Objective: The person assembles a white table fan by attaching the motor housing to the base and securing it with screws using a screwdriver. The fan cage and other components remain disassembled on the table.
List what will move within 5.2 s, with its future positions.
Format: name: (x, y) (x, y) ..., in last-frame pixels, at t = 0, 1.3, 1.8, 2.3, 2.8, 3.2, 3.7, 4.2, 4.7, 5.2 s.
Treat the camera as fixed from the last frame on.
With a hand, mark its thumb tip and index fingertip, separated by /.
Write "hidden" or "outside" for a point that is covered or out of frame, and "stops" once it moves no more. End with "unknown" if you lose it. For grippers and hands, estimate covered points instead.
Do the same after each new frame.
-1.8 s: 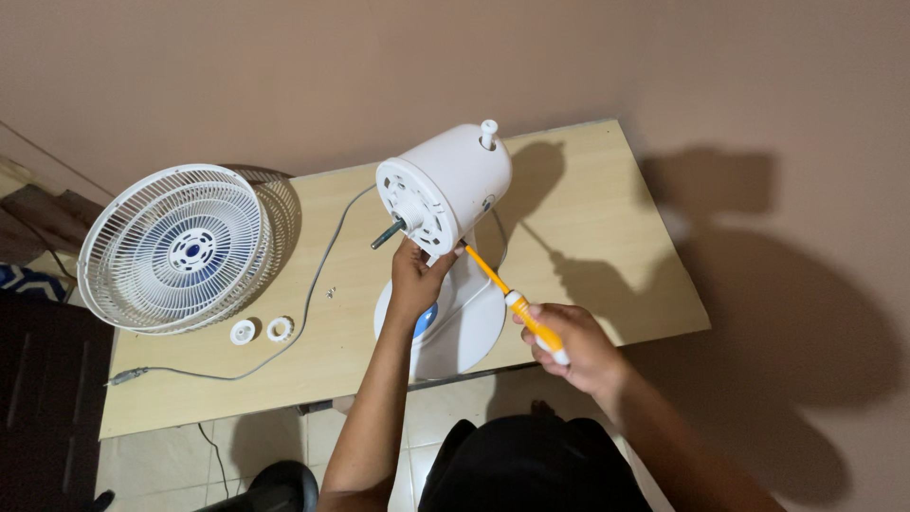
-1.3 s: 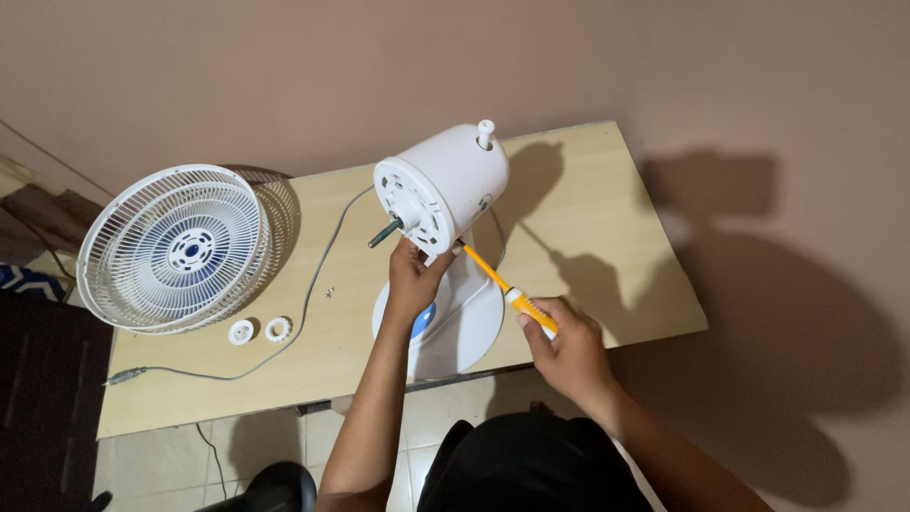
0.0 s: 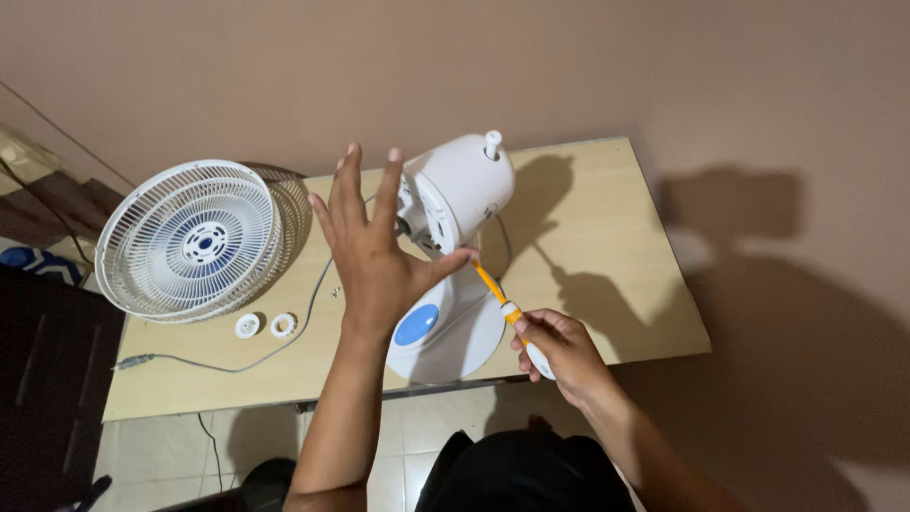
left hand: (478, 257)/(387, 145) (447, 258)/(420, 164) (446, 259)/(417, 165) (449, 258)/(418, 166) (452, 255)/(421, 166) (452, 256)/(420, 167) (453, 261)/(423, 171) (449, 260)/(416, 169) stops
right hand: (521, 320)/(515, 323) (519, 338)/(525, 321) (527, 333)/(520, 324) (532, 325)/(514, 332) (529, 320)/(515, 326) (515, 325)/(527, 329) (519, 314)/(517, 346) (501, 339)/(506, 352) (508, 316)/(514, 342) (517, 316)/(508, 341)

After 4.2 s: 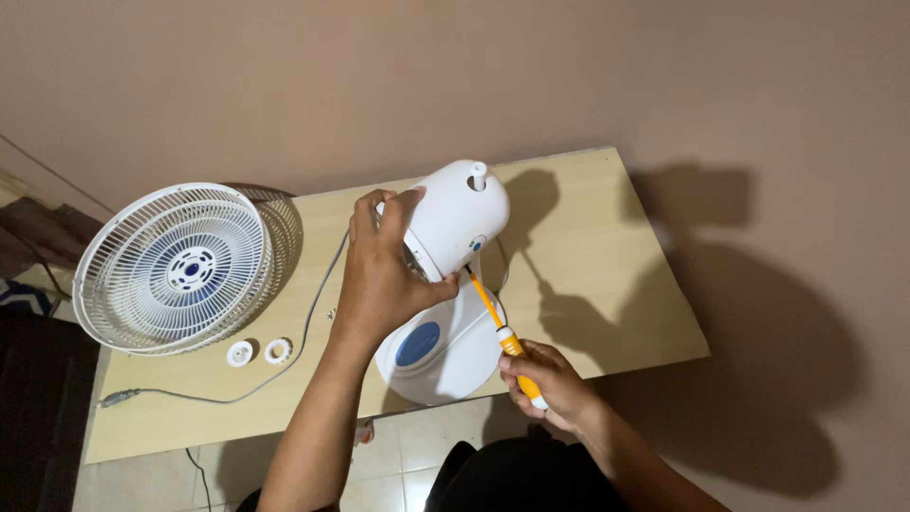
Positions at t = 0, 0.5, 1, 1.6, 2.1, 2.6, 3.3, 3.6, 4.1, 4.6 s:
white table fan body: (452, 238) (452, 238) (450, 235) (462, 243) (449, 246) (396, 245) (391, 225) (391, 226) (396, 226) (392, 206)
orange and white screwdriver: (506, 336) (510, 326) (511, 328) (564, 326) (574, 328) (582, 328) (598, 339) (589, 338) (558, 339) (498, 308)
left hand: (450, 282)/(415, 192) (446, 283)/(415, 193) (448, 282)/(413, 191) (320, 265)/(300, 203) (495, 265)/(482, 245) (447, 233)/(441, 229) (429, 218)/(407, 212) (428, 221)/(407, 215) (428, 248)/(409, 236) (413, 242)/(393, 221)
right hand: (503, 358)/(508, 371) (510, 334)/(516, 360) (519, 334)/(511, 360) (554, 347)/(554, 353) (566, 344)/(567, 350) (573, 344)/(572, 348) (588, 354)/(587, 360) (583, 355)/(581, 359) (551, 355)/(553, 359) (489, 322)/(486, 326)

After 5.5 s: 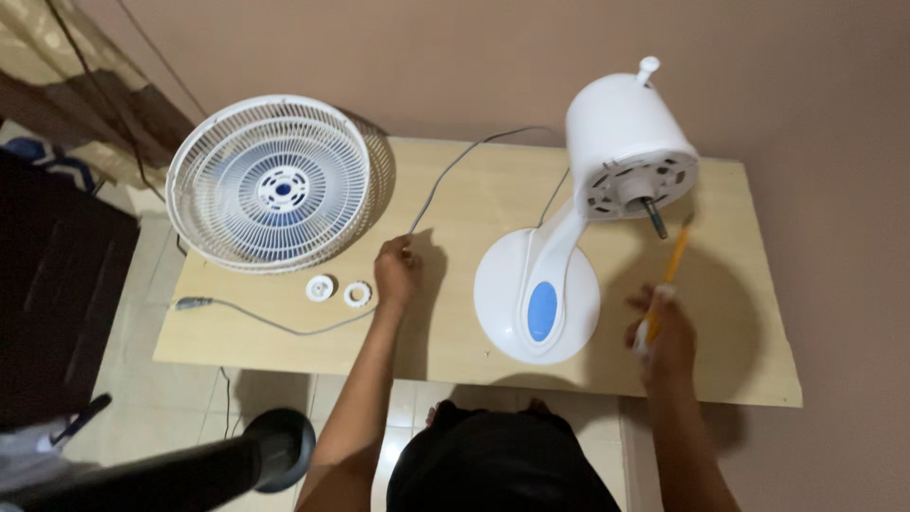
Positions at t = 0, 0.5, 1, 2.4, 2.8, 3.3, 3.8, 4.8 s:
orange and white screwdriver: (664, 292) (585, 338) (586, 349) (606, 378) (613, 365) (630, 329) (635, 319) (639, 316)
small metal screw: hidden hidden hidden (568, 297) (581, 281) (609, 232) (607, 229) hidden
left hand: (416, 252)/(411, 235) (411, 264)/(407, 273) (400, 273)/(400, 277) (559, 291)/(570, 294) (568, 273)/(581, 274) (600, 235)/(614, 237) (592, 243)/(594, 242) (624, 228)/(635, 159)
right hand: (669, 292)/(645, 289) (587, 344)/(571, 344) (589, 357)/(571, 354) (612, 391)/(587, 379) (624, 400)/(621, 379) (638, 362)/(633, 347) (650, 349)/(634, 340) (655, 345)/(637, 339)

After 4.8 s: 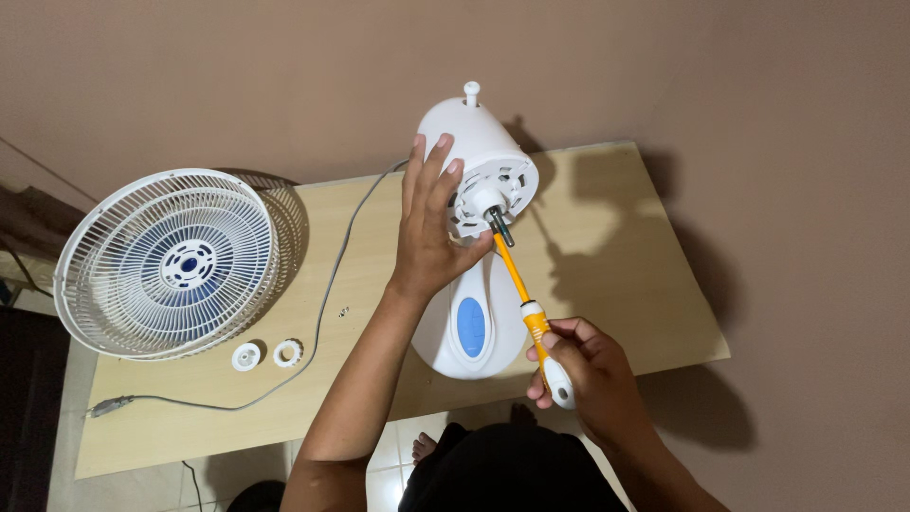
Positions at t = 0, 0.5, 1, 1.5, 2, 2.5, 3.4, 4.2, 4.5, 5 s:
right hand: (549, 336)/(538, 332) (548, 336)/(538, 333) (550, 331)/(539, 329) (549, 329)/(538, 328) (531, 338)/(531, 327) (539, 331)/(530, 324) (540, 323)/(521, 332) (534, 330)/(525, 331) (540, 318)/(513, 337) (543, 327)/(513, 335)

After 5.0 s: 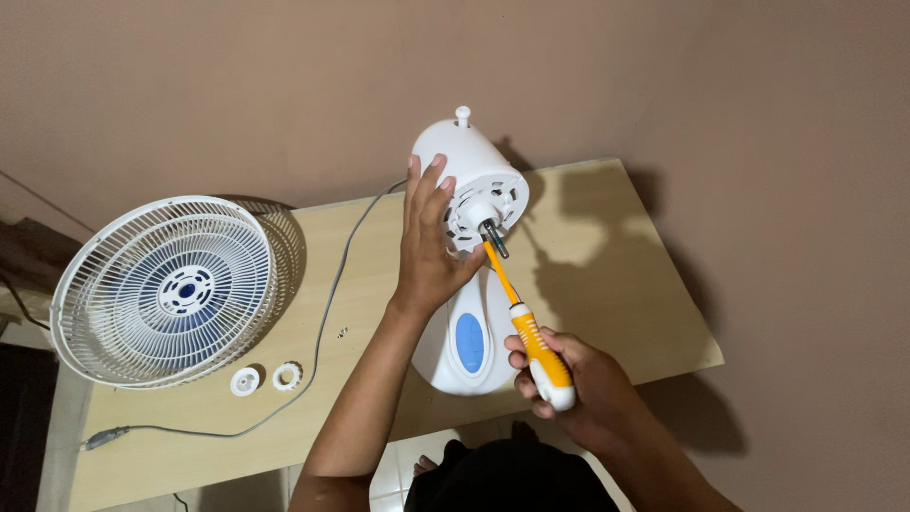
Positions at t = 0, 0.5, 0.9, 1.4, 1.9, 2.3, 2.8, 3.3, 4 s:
left hand: (489, 244)/(453, 182) (491, 247)/(455, 182) (492, 245)/(455, 181) (488, 244)/(452, 182) (490, 245)/(445, 181) (490, 244)/(441, 182) (491, 242)/(438, 180) (481, 252)/(399, 210) (498, 274)/(494, 283)
right hand: (546, 337)/(517, 346) (539, 337)/(513, 349) (547, 327)/(512, 350) (540, 335)/(523, 344) (538, 334)/(521, 346) (531, 334)/(518, 343) (525, 339)/(516, 340) (545, 320)/(508, 320) (524, 356)/(518, 354)

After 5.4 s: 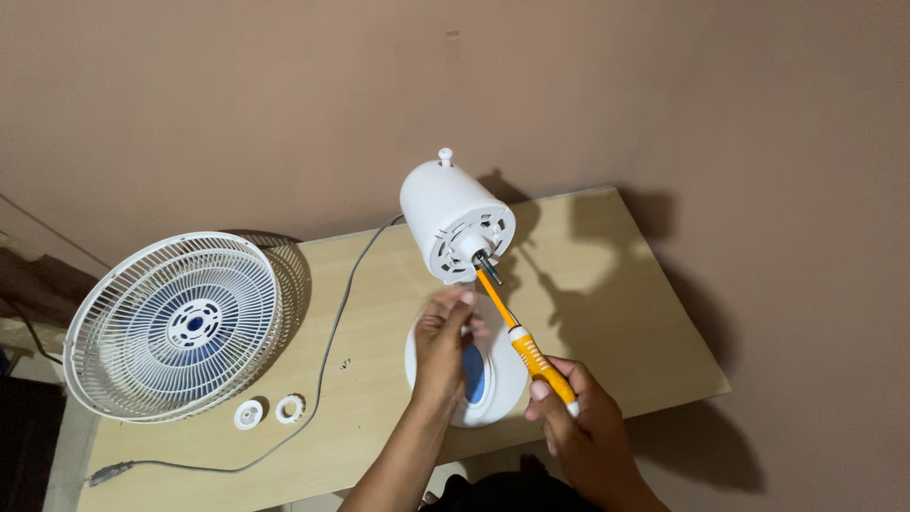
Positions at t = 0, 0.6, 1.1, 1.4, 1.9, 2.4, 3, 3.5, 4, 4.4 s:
orange and white screwdriver: (518, 334) (518, 329) (505, 332) (505, 329) (499, 380) (508, 397) (512, 408) (536, 395) (572, 408) (578, 375)
small metal screw: hidden hidden hidden hidden hidden hidden hidden (455, 340) (476, 366) (514, 296)
left hand: (471, 298)/(463, 291) (468, 281)/(416, 186) (466, 278)/(419, 185) (471, 277)/(415, 186) (467, 287)/(389, 205) (359, 354)/(348, 340) (348, 359)/(349, 352) (445, 345)/(452, 344) (467, 361)/(474, 364) (506, 301)/(518, 294)
right hand: (536, 386)/(536, 369) (529, 383)/(536, 327) (504, 374)/(506, 343) (517, 367)/(507, 356) (506, 429)/(503, 396) (520, 431)/(519, 412) (530, 443)/(519, 421) (559, 434)/(553, 407) (597, 443)/(586, 400) (589, 417)/(591, 382)

